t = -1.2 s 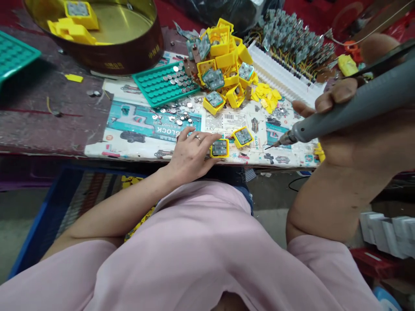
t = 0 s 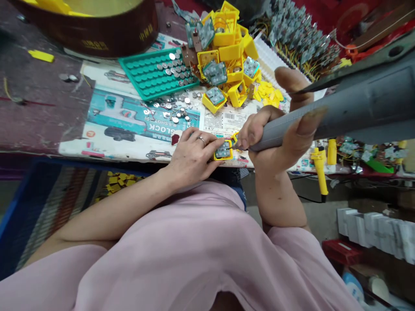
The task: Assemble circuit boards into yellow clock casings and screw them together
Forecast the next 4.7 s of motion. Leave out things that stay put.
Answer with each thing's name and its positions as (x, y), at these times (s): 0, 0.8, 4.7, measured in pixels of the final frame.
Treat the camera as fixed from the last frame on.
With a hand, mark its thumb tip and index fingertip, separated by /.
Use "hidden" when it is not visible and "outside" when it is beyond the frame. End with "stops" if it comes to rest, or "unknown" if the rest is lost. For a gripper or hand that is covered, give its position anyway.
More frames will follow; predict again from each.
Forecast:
left hand: (221, 159)/(224, 141) (225, 161)/(225, 139) (214, 166)/(224, 153)

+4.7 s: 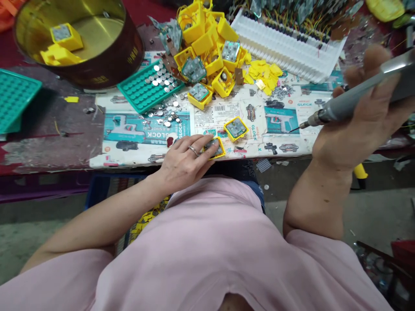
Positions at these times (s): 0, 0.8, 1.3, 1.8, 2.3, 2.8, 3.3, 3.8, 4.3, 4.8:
grey electric screwdriver: (360, 99) (368, 91) hidden hidden hidden hidden hidden hidden hidden hidden
yellow casing with circuit board: (215, 149) (208, 145) (150, 123) (128, 123) (118, 114) (141, 116) (150, 114) (136, 111) (114, 107) (113, 106)
silver button cell: hidden hidden hidden hidden (141, 78) (121, 105) (130, 117) hidden hidden hidden
left hand: (210, 160)/(218, 146) (211, 155)/(212, 145) (137, 122)/(147, 117) (122, 122)/(125, 115) (109, 114)/(114, 100) (125, 110)/(133, 101) (140, 117)/(137, 101) (134, 118)/(131, 100) (107, 113)/(98, 98) (106, 112)/(97, 99)
right hand: (364, 98)/outside (345, 119)/outside (282, 93)/(289, 35) (166, 84)/(173, 88) (140, 79)/(143, 82) (132, 110)/(121, 110) (143, 122)/(128, 122) (142, 120)/(136, 121) (143, 74)/(146, 77) (126, 67)/(127, 69)

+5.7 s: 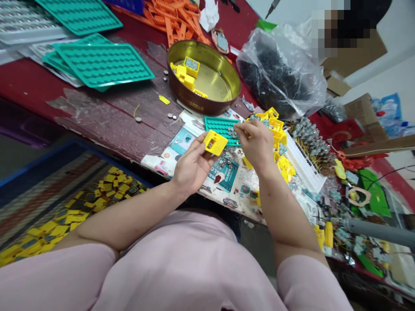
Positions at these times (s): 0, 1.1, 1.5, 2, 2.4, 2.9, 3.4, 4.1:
yellow casing with circuit board: (215, 143) (220, 146) (225, 152) (228, 157) (229, 160) (230, 161) (230, 163) (234, 176)
silver button cell: (235, 129) (219, 154) (221, 160) hidden hidden hidden hidden hidden
left hand: (206, 143)/(210, 133) (212, 147)/(217, 132) (216, 153)/(224, 139) (223, 159)/(228, 145) (226, 161)/(231, 148) (226, 162)/(230, 153) (227, 161)/(231, 155) (238, 178)/(235, 165)
right hand: (234, 128)/(231, 130) (222, 159)/(217, 158) (224, 164)/(219, 164) (227, 168)/(224, 168) (229, 169)/(224, 168) (230, 173)/(224, 166) (235, 174)/(230, 165) (241, 185)/(240, 169)

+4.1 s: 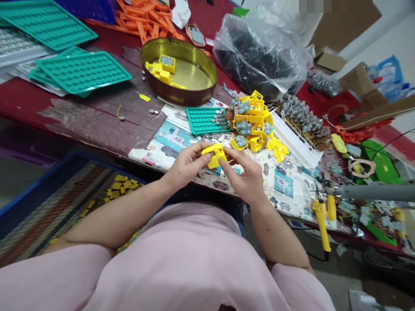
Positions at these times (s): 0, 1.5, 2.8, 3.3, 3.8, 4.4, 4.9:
yellow casing with circuit board: (215, 155) (229, 171) (220, 166) (240, 178) (243, 173) (240, 176) (238, 178)
left hand: (216, 155)/(217, 147) (228, 175)/(234, 164) (226, 163)/(224, 163) (232, 175)/(231, 172) (249, 178)/(239, 162) (248, 182)/(240, 169) (246, 183)/(240, 170)
right hand: (221, 162)/(219, 148) (233, 171)/(232, 162) (245, 176)/(245, 167) (247, 183)/(248, 164) (256, 173)/(247, 162) (242, 179)/(238, 165) (238, 184)/(238, 166)

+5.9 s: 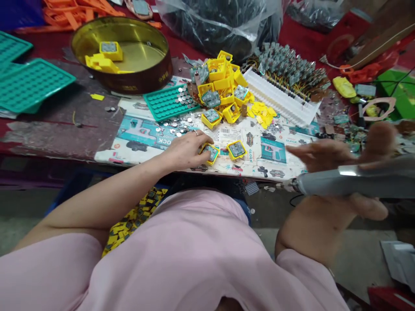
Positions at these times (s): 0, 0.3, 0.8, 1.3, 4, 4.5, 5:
grey electric screwdriver: (360, 183) (351, 71) (313, 38) (312, 75) hidden hidden (309, 110)
left hand: (209, 152)/(211, 145) (218, 119)/(222, 109) unknown
right hand: (354, 193)/(368, 129) (274, 100)/(272, 81) (237, 96)/(249, 91) (243, 88)/(263, 61) unknown

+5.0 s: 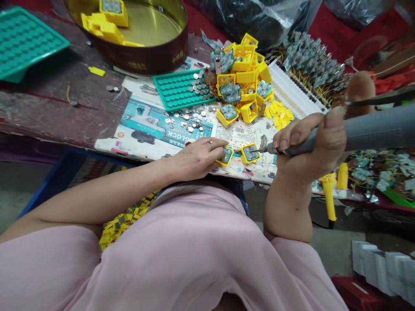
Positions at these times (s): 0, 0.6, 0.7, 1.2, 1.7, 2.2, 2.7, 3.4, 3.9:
grey electric screwdriver: (360, 131) (335, 89) (343, 93) (399, 117) outside stops
yellow casing with circuit board: (224, 155) (218, 159) (217, 160) (221, 148) (227, 146) (218, 142) (215, 162) (206, 174) (214, 179)
small yellow battery cover: hidden hidden hidden hidden hidden hidden (236, 156) (233, 165) (223, 162)
left hand: (220, 162)/(222, 160) (224, 143)/(220, 159) (224, 146)/(217, 159) (222, 148)/(219, 140) (222, 161)/(217, 139) (223, 152)/(218, 129) (224, 163)/(229, 144) (231, 156)/(226, 149) (224, 161)/(232, 153)
right hand: (335, 118)/(336, 80) (236, 99)/(228, 81) unknown

